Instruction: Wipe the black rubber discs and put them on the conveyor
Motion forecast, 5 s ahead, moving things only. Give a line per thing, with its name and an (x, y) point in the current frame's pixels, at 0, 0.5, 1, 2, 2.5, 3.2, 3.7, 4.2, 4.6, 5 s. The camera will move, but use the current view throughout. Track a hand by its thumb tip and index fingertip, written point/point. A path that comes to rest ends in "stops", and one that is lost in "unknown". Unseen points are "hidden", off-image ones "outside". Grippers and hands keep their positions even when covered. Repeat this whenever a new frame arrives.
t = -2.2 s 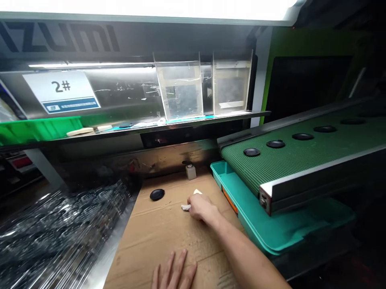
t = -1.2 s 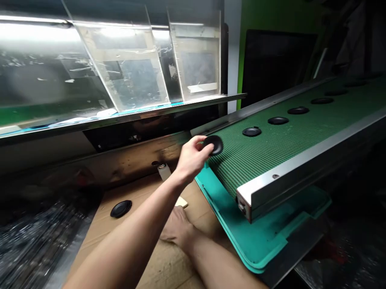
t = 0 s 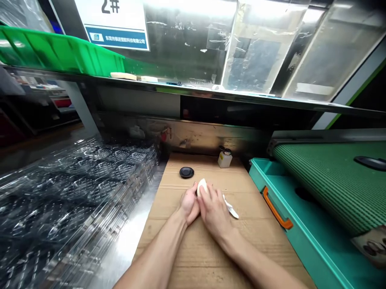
black rubber disc: (197, 193) (198, 188) (201, 188) (200, 194) (200, 193) (198, 188) (198, 188) (204, 190) (200, 191) (200, 192)
cream half-round sponge pad: (202, 186) (203, 186) (216, 184) (203, 189) (203, 187) (203, 192) (205, 192) (208, 202) (203, 193) (199, 193)
right hand: (203, 191)/(201, 181) (207, 193)/(205, 183) (217, 187)/(215, 180) (210, 187)/(208, 182) (208, 187)/(208, 182) (207, 189)/(206, 185) (211, 187)/(209, 183) (210, 196)/(208, 197) (210, 189)/(206, 188) (208, 186)/(206, 183)

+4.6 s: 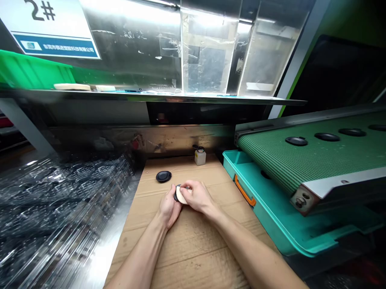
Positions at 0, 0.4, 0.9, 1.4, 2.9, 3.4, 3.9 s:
black rubber disc: (177, 193) (177, 194) (177, 195) (178, 194) (172, 194) (165, 189) (166, 174)
cream half-round sponge pad: (180, 195) (176, 195) (179, 190) (181, 192) (207, 178) stops
left hand: (177, 184)/(185, 184) (176, 185)/(186, 182) (177, 185)/(186, 182) (177, 186)/(185, 182) (181, 190)/(172, 184) (169, 191)/(163, 184) (168, 178)/(166, 162)
right hand: (184, 189)/(182, 190) (182, 187)/(181, 184) (182, 186)/(183, 180) (182, 188)/(182, 180) (210, 175)/(212, 180) stops

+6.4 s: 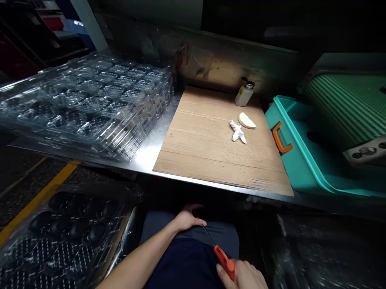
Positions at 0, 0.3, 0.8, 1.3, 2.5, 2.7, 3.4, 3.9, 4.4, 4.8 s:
black rubber disc: (198, 213) (197, 209) (191, 211) (191, 206) (191, 209) (193, 209) (198, 211) (185, 211) (140, 207) (66, 13)
black rubber disc: (198, 213) (197, 209) (191, 211) (191, 206) (191, 209) (193, 209) (199, 212) (186, 211) (138, 208) (65, 7)
orange air blow gun: (224, 260) (222, 255) (211, 248) (217, 250) (211, 245) (212, 245) outside hidden hidden hidden
left hand: (206, 225)/(205, 207) (205, 215)/(202, 205) (193, 197)/(194, 201) (199, 208)/(196, 200) (193, 197)/(194, 198) (195, 198)/(194, 200) (204, 203)/(200, 200) (196, 214)/(196, 206) (148, 236)/(164, 200) (90, 21)/(77, 15)
right hand: (222, 262)/(229, 276) (220, 257)/(225, 269) (210, 252)/(216, 262) (213, 251)/(219, 265) (211, 249)/(215, 258) (213, 250)/(216, 258) outside unknown

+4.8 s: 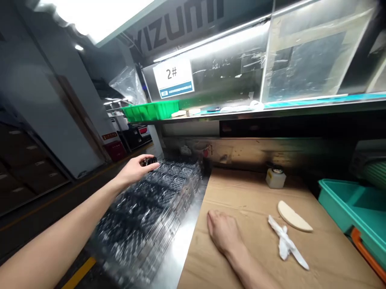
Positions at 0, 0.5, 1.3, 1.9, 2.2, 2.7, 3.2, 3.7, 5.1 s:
black rubber disc: (150, 161) (161, 150) hidden hidden hidden hidden hidden hidden hidden
black rubber disc: (150, 161) (161, 150) (184, 152) hidden hidden hidden hidden hidden hidden
black rubber disc: outside outside outside outside outside outside outside (251, 213) (253, 212)
cream half-round sponge pad: (294, 217) (294, 217) (294, 217) (294, 217) (294, 217) (290, 206) (288, 205) (286, 203) (272, 207)
left hand: (159, 164)/(154, 157) (169, 154)/(162, 151) (191, 157)/(186, 151) (192, 156)/(186, 151) (221, 198)/(218, 185) outside outside (249, 204)/(257, 203) (245, 200)/(256, 201)
right hand: (212, 217)/(213, 222) (214, 217)/(211, 218) (214, 215)/(210, 217) (213, 215)/(212, 216) (232, 203)/(230, 205) (293, 214)/(295, 209) (297, 214)/(297, 210) (286, 209)/(286, 199) (271, 213)/(270, 210)

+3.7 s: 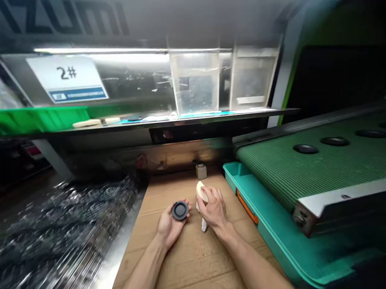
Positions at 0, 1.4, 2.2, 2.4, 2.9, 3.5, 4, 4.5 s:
cream half-round sponge pad: (201, 191) (194, 198) (187, 202) (184, 207) (191, 205) (189, 209) (191, 219) (182, 213)
right hand: (200, 195)/(201, 188) (191, 203)/(192, 202) (186, 210)/(188, 195) (184, 210)/(186, 195) (191, 205)/(189, 198) (191, 207)/(187, 203) (189, 214)/(185, 213) (187, 206)/(186, 201)

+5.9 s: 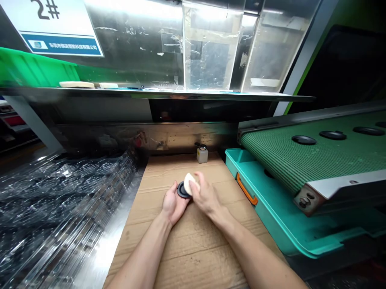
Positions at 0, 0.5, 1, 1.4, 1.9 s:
black rubber disc: (183, 190) (185, 190) (190, 189) (192, 191) (178, 197)
cream half-round sponge pad: (190, 183) (197, 177) (211, 176) stops
left hand: (179, 182)/(187, 180) (180, 183)/(188, 181) (195, 192)/(186, 177) (199, 197)/(185, 173) (181, 190)/(176, 188)
right hand: (192, 183)/(194, 174) (198, 181)/(198, 174) (213, 176)/(214, 172) stops

